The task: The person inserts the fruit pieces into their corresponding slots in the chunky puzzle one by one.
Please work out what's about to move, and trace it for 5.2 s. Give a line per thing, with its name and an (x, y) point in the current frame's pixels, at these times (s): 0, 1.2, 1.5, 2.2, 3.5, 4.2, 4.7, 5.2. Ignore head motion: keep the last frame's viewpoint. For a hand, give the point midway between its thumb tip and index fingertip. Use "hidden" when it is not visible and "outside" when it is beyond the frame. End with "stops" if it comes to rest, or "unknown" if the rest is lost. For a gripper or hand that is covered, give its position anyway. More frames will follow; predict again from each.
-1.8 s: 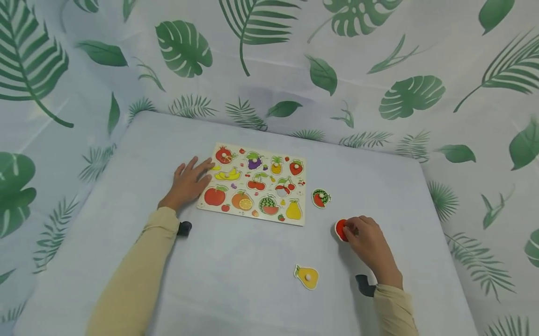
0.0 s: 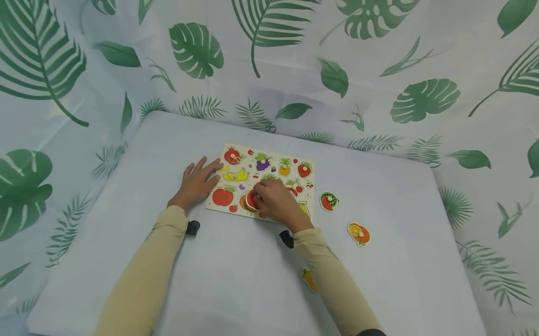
red apple puzzle piece: (255, 200) (222, 196) stops
right hand: (264, 198) (228, 187) (226, 189) (227, 190) (240, 196) (273, 204) (308, 214) (344, 222)

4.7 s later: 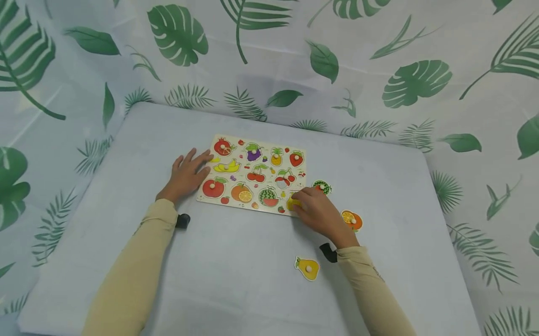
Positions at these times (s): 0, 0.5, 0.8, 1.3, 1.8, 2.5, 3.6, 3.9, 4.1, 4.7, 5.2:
orange fruit puzzle piece: (351, 220) (351, 220) (351, 220) (351, 220) (351, 220) (352, 222) (314, 207) (299, 200) (288, 196) (257, 190) (241, 186)
right hand: (301, 204) (337, 211) (352, 220) (361, 225) (360, 223) (361, 222) (323, 207) (309, 201) (297, 198) (267, 189) (252, 185)

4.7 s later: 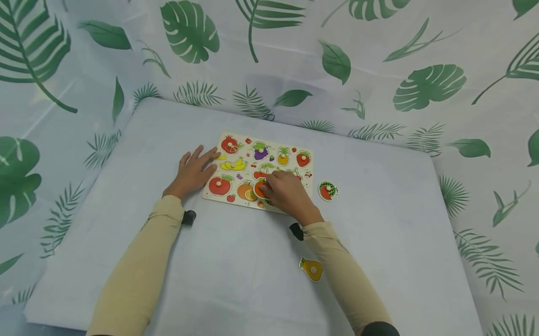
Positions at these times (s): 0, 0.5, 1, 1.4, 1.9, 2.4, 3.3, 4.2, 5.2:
orange fruit puzzle piece: (264, 189) (248, 185) (245, 190) stops
right hand: (274, 189) (259, 185) (255, 188) (255, 188) (255, 188) (258, 190) (295, 195) (338, 187) (331, 183)

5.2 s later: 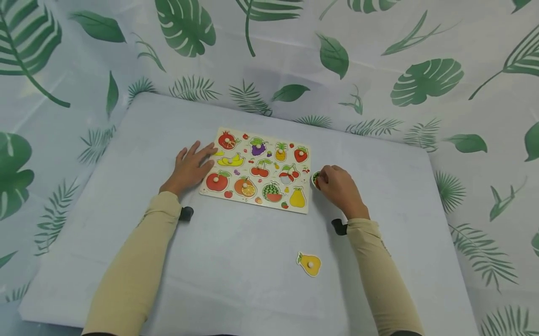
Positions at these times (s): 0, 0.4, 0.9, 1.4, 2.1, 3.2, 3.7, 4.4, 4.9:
watermelon puzzle piece: (321, 180) (314, 177) (294, 179) (273, 191) stops
right hand: (328, 179) (320, 177) (301, 181) (283, 190) (278, 192) (297, 200) (320, 212) (322, 250) (316, 268)

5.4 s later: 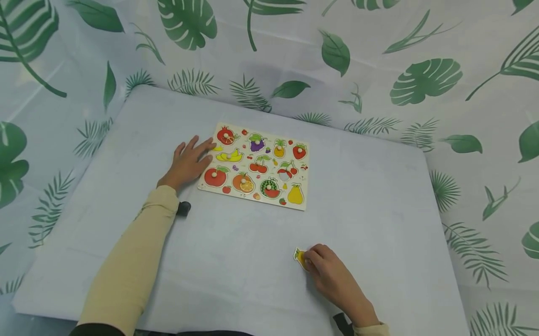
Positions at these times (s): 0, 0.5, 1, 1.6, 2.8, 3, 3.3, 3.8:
yellow pear puzzle piece: (306, 259) (307, 247) (306, 227) (303, 205) (297, 192) stops
right hand: (314, 262) (318, 249) (315, 231) (311, 207) (304, 192) stops

